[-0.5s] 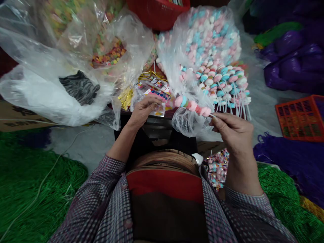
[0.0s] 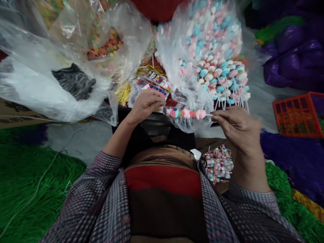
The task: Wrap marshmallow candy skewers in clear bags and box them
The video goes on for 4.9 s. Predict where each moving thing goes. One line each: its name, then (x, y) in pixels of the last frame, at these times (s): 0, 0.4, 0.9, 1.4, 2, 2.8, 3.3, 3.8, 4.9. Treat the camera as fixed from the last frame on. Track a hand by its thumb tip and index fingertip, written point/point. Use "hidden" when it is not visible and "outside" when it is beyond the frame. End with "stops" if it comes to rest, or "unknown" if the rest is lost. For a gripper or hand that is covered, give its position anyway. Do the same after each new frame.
pink and blue marshmallow skewer: (186, 114) (180, 111) (173, 102) (168, 98) (166, 84) (161, 91) (161, 89) (160, 92) (174, 109)
clear printed candy bag: (163, 108) (164, 106) (158, 86) (159, 84) (162, 79) (158, 89) (160, 86) (160, 92) (174, 108)
left hand: (164, 103)/(165, 106) (166, 104)/(164, 104) (128, 84)/(168, 72) (169, 97)/(180, 92) (178, 112)/(179, 102) (175, 110)/(171, 113) (174, 91)/(174, 88) (170, 104)/(169, 116) (170, 114)/(170, 117)
right hand: (211, 116)/(208, 116) (203, 116)/(199, 116) (189, 115)/(186, 114) (176, 116)/(172, 119) (176, 115)/(171, 119) (176, 114)/(171, 104) (172, 117)/(167, 108) (177, 111)/(173, 109) unknown

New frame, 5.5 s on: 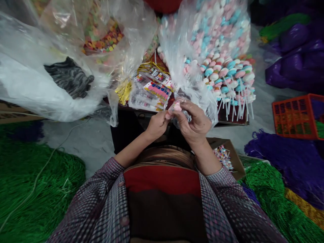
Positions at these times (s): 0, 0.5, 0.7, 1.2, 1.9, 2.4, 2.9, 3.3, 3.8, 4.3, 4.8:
pink and blue marshmallow skewer: (174, 109) (173, 106) (175, 104) (172, 103) (161, 86) (168, 89) (175, 105) (173, 106) (174, 109) (172, 109) (176, 105)
clear printed candy bag: (174, 109) (173, 106) (175, 104) (172, 103) (161, 86) (168, 89) (175, 105) (173, 106) (174, 109) (172, 109) (176, 105)
left hand: (172, 117)/(172, 119) (171, 113)/(170, 116) (171, 112)/(170, 116) (174, 112)/(174, 117) (178, 103)/(184, 109) (173, 101)/(180, 99) (176, 114)/(173, 120) (168, 112)/(169, 114) (169, 113)/(170, 111) (168, 112)/(170, 111) (175, 115)/(173, 122)
right hand: (171, 112)/(174, 104) (177, 108)/(176, 99) (178, 109)/(184, 86) (185, 103)/(181, 87) (169, 115)/(165, 120) (167, 117)/(164, 121) (164, 119)/(164, 127) (178, 115)/(181, 91) (175, 110)/(174, 98) (183, 105)/(170, 101) (179, 105)/(176, 89)

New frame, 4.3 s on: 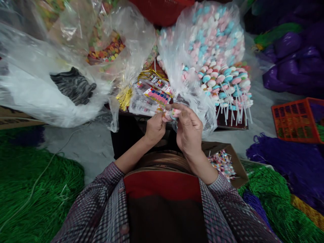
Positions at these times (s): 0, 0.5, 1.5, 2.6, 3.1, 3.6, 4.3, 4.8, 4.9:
pink and blue marshmallow skewer: (172, 115) (175, 111) (180, 106) (135, 96) (145, 91) (158, 92) (171, 100) (164, 96) (165, 95)
clear printed candy bag: (172, 115) (175, 111) (180, 106) (135, 95) (145, 91) (158, 92) (171, 100) (164, 96) (165, 95)
gold twist tie: hidden hidden hidden hidden (146, 101) (152, 105) (161, 117) (160, 110) (160, 108)
left hand: (167, 117)/(169, 116) (175, 120)/(172, 127) (175, 120)/(175, 121) (136, 102)/(142, 111) (148, 103)/(146, 109) (154, 100)/(153, 109) (162, 110)/(160, 123) (158, 104)/(158, 113) (158, 104)/(159, 109)
right hand: (181, 111)/(169, 107) (178, 111)/(175, 96) (176, 105)/(177, 96) (145, 75)/(145, 77) (153, 104)/(153, 107) (158, 109)/(156, 110) (160, 115)/(159, 111) (160, 108)/(160, 112) (160, 107)/(160, 111)

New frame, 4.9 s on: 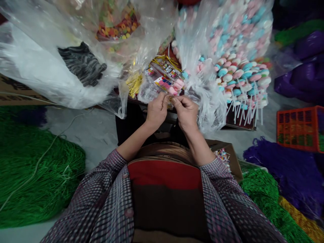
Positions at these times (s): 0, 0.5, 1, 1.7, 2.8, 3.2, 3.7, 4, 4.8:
pink and blue marshmallow skewer: (178, 84) (179, 85) (172, 99) (197, 123) hidden hidden hidden hidden hidden
clear printed candy bag: (178, 84) (179, 85) (172, 99) (197, 120) hidden hidden hidden hidden hidden
clear printed candy bag: hidden hidden hidden hidden (171, 83) (186, 96) (191, 110) (186, 110) (185, 105)
left hand: (169, 94)/(169, 100) (171, 90)/(182, 90) (166, 74)/(178, 103) (194, 131)/(196, 136) (170, 67)/(164, 74) (190, 92)/(182, 97) (189, 112)/(182, 114) (186, 108)/(179, 114) (178, 101)/(173, 108)
right hand: (171, 97)/(170, 102) (172, 97)/(171, 103) (180, 91)/(178, 95) (203, 118)/(201, 120) (223, 121)/(218, 119) (190, 94)/(188, 99) (194, 107)/(194, 112) (190, 105)/(188, 106) (217, 77)/(214, 82)

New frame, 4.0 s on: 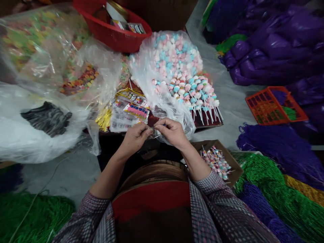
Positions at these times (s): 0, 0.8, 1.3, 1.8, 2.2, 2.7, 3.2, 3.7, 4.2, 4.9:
clear printed candy bag: (153, 130) (152, 126) (139, 120) (135, 120) (133, 122) (135, 124) (139, 128) (142, 131) (135, 117) (113, 101)
white, pink and blue marshmallow skewer: hidden hidden (178, 89) (166, 96) (164, 111) (164, 118) (159, 127) (156, 129) (152, 122) (143, 120)
left hand: (152, 129)/(149, 135) (144, 125)/(144, 131) (134, 121)/(136, 122) (128, 118)/(128, 120) (127, 122)/(128, 123) (129, 123)/(131, 126) (139, 125)/(140, 126) (144, 128)/(146, 127) (154, 126)/(154, 121) (123, 100)/(140, 96)
right hand: (154, 126)/(154, 127) (173, 95)/(173, 98) (177, 95)/(176, 101) (173, 114)/(172, 115) (175, 121)/(174, 122) (179, 123)/(179, 121) (177, 127)/(177, 127) (176, 129)/(176, 129) (167, 131)/(167, 134) (159, 134)/(157, 136)

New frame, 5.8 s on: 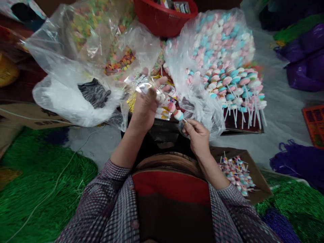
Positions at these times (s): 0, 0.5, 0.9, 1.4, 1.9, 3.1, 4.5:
clear printed candy bag: (152, 92) (154, 94) (151, 86) (152, 92) (152, 89) (153, 95) (159, 83)
left hand: (157, 89)/(168, 76) (149, 78)/(166, 77) (162, 89)/(172, 83) (147, 79)/(161, 83) (151, 79)/(162, 84) (151, 85)/(163, 87) (156, 84)/(165, 85)
right hand: (184, 122)/(182, 121) (183, 127)/(177, 134) (176, 125)/(174, 121) (181, 124)/(179, 120) (179, 125)/(173, 133) (177, 126)/(171, 127) (177, 124)/(177, 126)

